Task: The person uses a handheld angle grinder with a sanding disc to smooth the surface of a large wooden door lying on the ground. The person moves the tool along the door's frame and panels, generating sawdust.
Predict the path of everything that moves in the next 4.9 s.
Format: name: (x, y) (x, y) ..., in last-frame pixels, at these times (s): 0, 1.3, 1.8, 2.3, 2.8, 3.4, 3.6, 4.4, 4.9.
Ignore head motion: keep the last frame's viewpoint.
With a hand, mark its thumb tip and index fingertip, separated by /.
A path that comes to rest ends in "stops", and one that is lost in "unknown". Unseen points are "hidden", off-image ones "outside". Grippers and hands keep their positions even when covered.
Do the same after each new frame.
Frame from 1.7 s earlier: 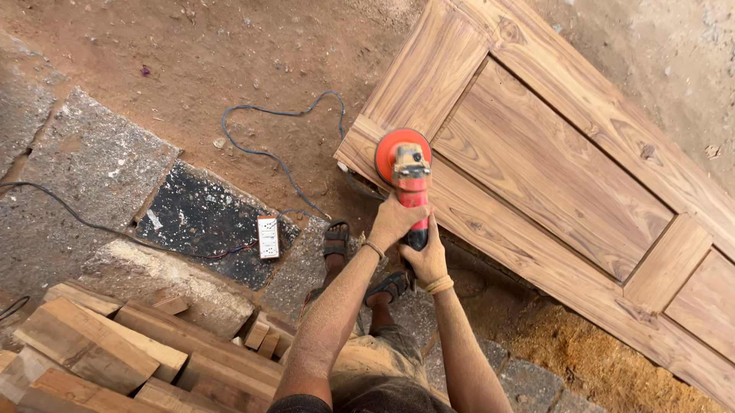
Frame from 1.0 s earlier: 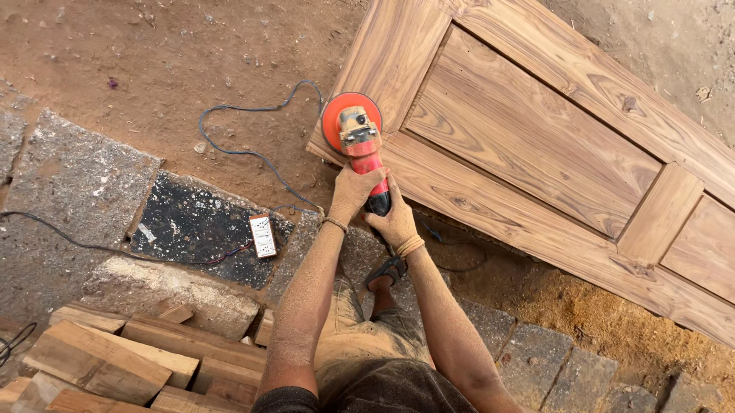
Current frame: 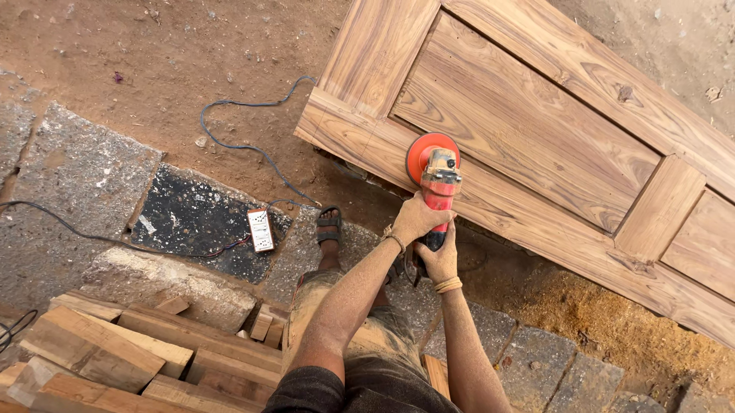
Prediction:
red angle grinder with orange sanding disc: (439, 184) (423, 186) (383, 197) (380, 189) (402, 159) (373, 143) (379, 146) (456, 175) (486, 194)
left hand: (454, 216)/(426, 199) (438, 222)/(414, 206) (397, 226)/(382, 205) (394, 220)/(377, 203) (415, 195)/(393, 174) (396, 172)/(375, 160) (404, 175)/(382, 164) (472, 210)/(443, 191) (498, 230)/(472, 207)
right hand: (415, 242)/(450, 214) (400, 255)/(438, 224) (365, 263)/(401, 225) (365, 256)/(396, 217) (376, 221)/(404, 194) (372, 210)/(400, 171) (377, 211)/(406, 172) (441, 238)/(471, 207) (465, 252)/(498, 224)

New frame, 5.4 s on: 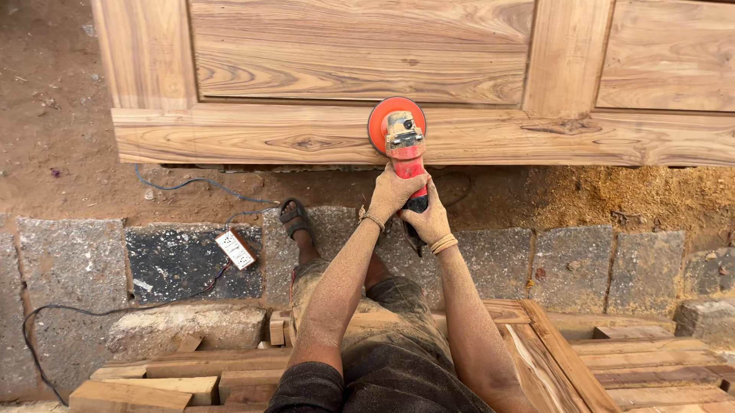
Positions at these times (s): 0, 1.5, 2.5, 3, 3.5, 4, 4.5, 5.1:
red angle grinder with orange sanding disc: (404, 147) (305, 136) (247, 139) (243, 139) (224, 128) (218, 141) (221, 177) (214, 136)
left hand: (427, 177)/(400, 166) (334, 164)/(309, 158) (277, 161)/(263, 157) (269, 158)/(257, 157) (252, 147)/(240, 144) (247, 156)/(234, 157) (243, 190)/(233, 190) (244, 153)/(236, 158)
right hand: (398, 210)/(429, 172) (312, 202)/(323, 167) (261, 202)/(279, 161) (262, 201)/(282, 157) (250, 189)/(268, 142) (241, 200)/(257, 153) (248, 232)/(260, 188) (230, 195)/(245, 159)

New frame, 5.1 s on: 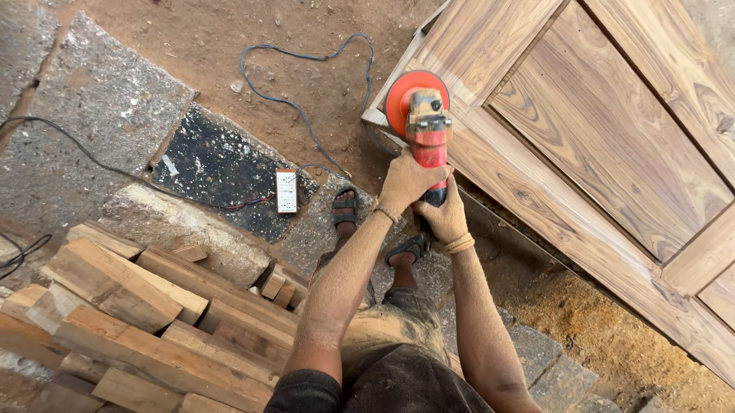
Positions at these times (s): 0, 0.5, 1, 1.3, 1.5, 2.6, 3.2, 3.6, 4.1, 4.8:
red angle grinder with orange sanding disc: (427, 132) (412, 156) (416, 131) (409, 144) (437, 130) (471, 189) (532, 254) (589, 314) (597, 310) (435, 165)
left hand: (450, 173)/(416, 157) (437, 191)/(403, 173) (439, 170)/(408, 152) (436, 180)/(401, 161) (451, 173)/(420, 155) (486, 232)/(455, 206) (541, 297)/(510, 263) (584, 351)/(557, 314) (586, 343)/(558, 305) (453, 209)/(424, 188)
right hand: (412, 202)/(435, 172) (404, 221)/(428, 187) (404, 201)/(423, 174) (403, 211)/(426, 179) (413, 198)/(436, 175) (445, 252)/(474, 229) (497, 308)/(528, 289) (547, 352)/(566, 341) (554, 342)/(570, 329) (414, 232)/(439, 207)

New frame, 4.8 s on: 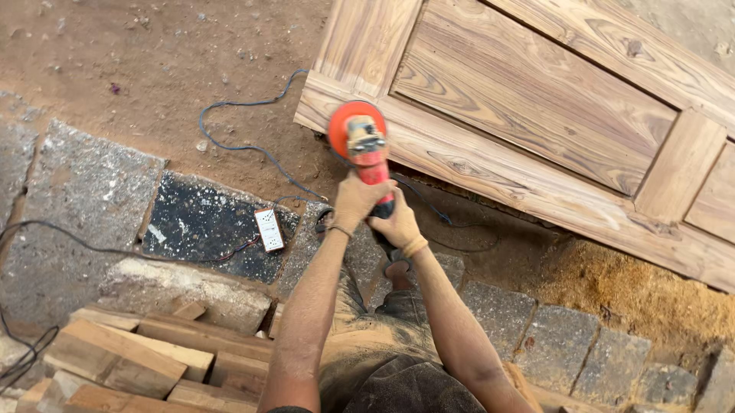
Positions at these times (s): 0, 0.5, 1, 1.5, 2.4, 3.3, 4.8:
red angle grinder with orange sanding disc: (366, 151) (363, 137) (459, 181) (515, 208) (650, 249) (507, 185) (332, 138)
left hand: (393, 184)/(367, 176) (393, 167)/(368, 158) (484, 217)/(452, 202) (537, 244)/(502, 225) (655, 283)/(616, 258) (525, 221)/(484, 204) (364, 162)/(341, 157)
right hand: (368, 217)/(387, 189) (372, 205)/(392, 169) (455, 246)/(476, 217) (504, 268)/(522, 244) (617, 288)/(626, 274) (493, 243)/(504, 218) (349, 202)/(364, 166)

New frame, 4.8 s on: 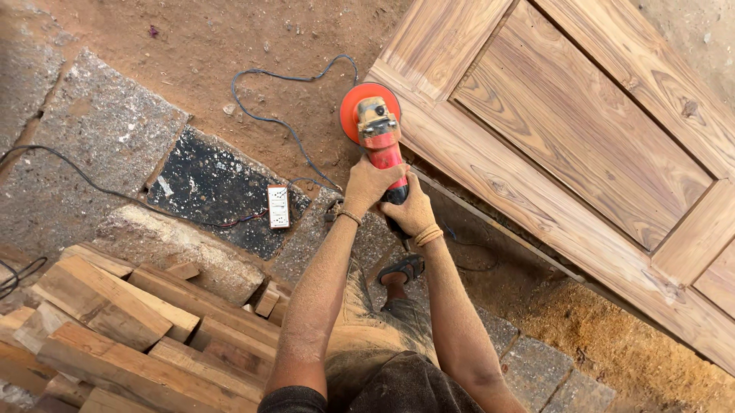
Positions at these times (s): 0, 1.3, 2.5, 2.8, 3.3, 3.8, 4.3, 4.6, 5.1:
red angle grinder with orange sanding disc: (379, 135) (500, 238) (566, 295) (500, 232) (370, 151) (366, 143) (442, 182) (445, 183) (383, 137)
left hand: (406, 168)/(380, 156) (516, 281)/(484, 254) (567, 336)/(535, 300) (507, 277)/(474, 247) (389, 191)/(361, 173) (388, 183)/(365, 164) (461, 222)/(432, 206) (462, 226)/(430, 204) (409, 172)/(383, 158)
right hand: (379, 204)/(402, 172) (475, 298)/(501, 279) (524, 339)/(544, 322) (461, 289)/(484, 272) (352, 218)/(379, 196) (356, 214)/(386, 185) (426, 248)/(452, 227) (423, 248)/(449, 228) (378, 210)/(403, 183)

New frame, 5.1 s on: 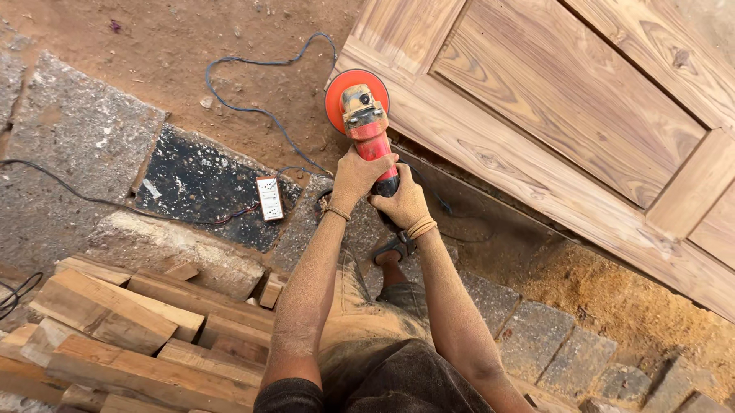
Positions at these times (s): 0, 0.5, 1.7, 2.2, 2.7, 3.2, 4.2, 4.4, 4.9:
red angle grinder with orange sanding disc: (366, 125) (424, 167) (600, 278) (475, 194) (372, 118) (483, 185) (632, 294) (615, 290) (588, 216)
left hand: (396, 158)/(370, 146) (448, 204)/(418, 187) (600, 314)/(567, 282) (497, 235)/(460, 216) (406, 148)/(386, 146) (509, 220)/(476, 202) (629, 328)/(595, 298) (623, 325)/(586, 297) (597, 254)/(558, 231)
right hand: (370, 198)/(392, 169) (416, 234)/(440, 210) (564, 315)/(580, 303) (460, 258)/(478, 231) (392, 195)/(411, 147) (476, 253)/(499, 215) (596, 336)/(608, 319) (584, 342)/(596, 314) (567, 287)/(587, 241)

